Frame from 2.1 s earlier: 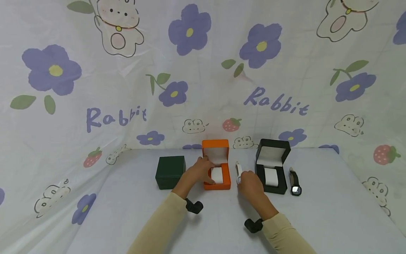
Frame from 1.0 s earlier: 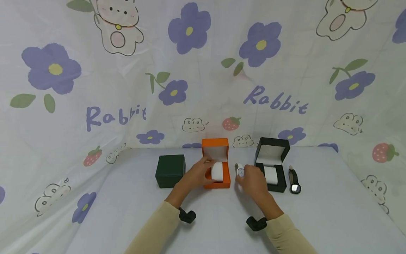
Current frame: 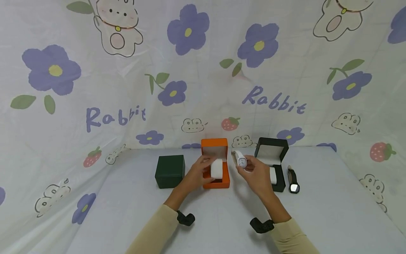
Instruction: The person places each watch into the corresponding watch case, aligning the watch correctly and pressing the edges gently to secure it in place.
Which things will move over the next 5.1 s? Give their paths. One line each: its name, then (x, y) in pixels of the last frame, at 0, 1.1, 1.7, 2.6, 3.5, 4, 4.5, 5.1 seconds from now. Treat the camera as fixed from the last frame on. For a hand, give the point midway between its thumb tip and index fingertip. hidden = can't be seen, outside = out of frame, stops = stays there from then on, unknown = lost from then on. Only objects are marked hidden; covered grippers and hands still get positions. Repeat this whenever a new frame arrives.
white wristwatch: (242, 161) (237, 162) (229, 167) (226, 167) (223, 167) (222, 168) (225, 173) (224, 174)
right hand: (239, 159) (234, 159) (227, 164) (228, 164) (226, 165) (226, 166) (226, 172) (225, 173)

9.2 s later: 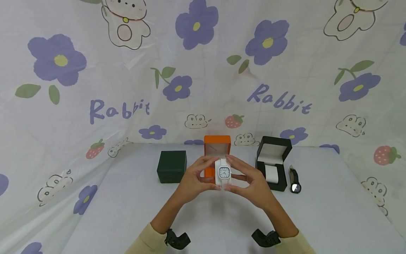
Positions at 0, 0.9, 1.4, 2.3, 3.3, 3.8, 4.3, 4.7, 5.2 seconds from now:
white wristwatch: (224, 172) (221, 170) (221, 166) (220, 157) (218, 163) stops
white watch cushion: (223, 173) (219, 171) (220, 168) (219, 161) (217, 166) stops
left hand: (222, 168) (219, 166) (219, 163) (219, 156) (217, 161) (217, 162) stops
right hand: (227, 169) (225, 168) (224, 165) (223, 157) (220, 162) stops

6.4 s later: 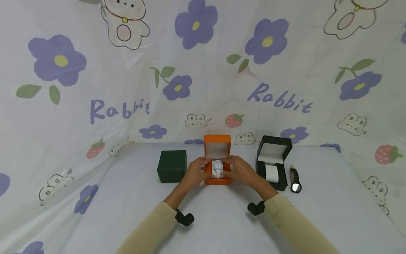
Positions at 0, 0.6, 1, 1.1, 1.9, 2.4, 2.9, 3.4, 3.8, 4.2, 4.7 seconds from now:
right hand: (222, 163) (227, 144) (227, 136) (227, 135) (223, 136) (223, 139) (224, 141) (224, 144) (223, 146) (223, 148) (223, 151)

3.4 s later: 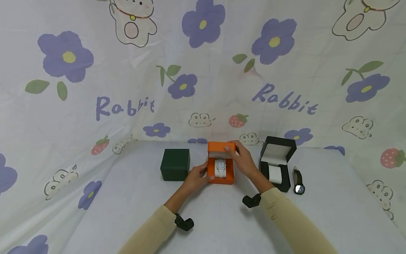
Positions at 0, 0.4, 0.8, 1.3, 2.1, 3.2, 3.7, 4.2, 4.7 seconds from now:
right hand: (227, 144) (227, 145) (227, 148) (227, 151) (227, 156) (226, 162) (227, 164) stops

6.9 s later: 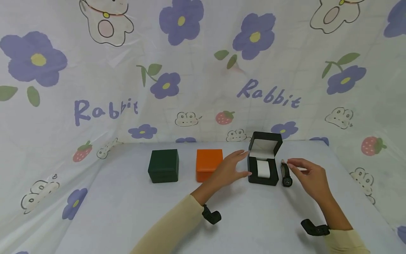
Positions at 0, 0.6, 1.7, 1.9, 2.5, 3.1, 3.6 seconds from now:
left hand: (249, 159) (254, 162) (258, 165) (260, 166) (260, 164) (260, 167) (262, 161)
right hand: (283, 159) (287, 164) (282, 176) stops

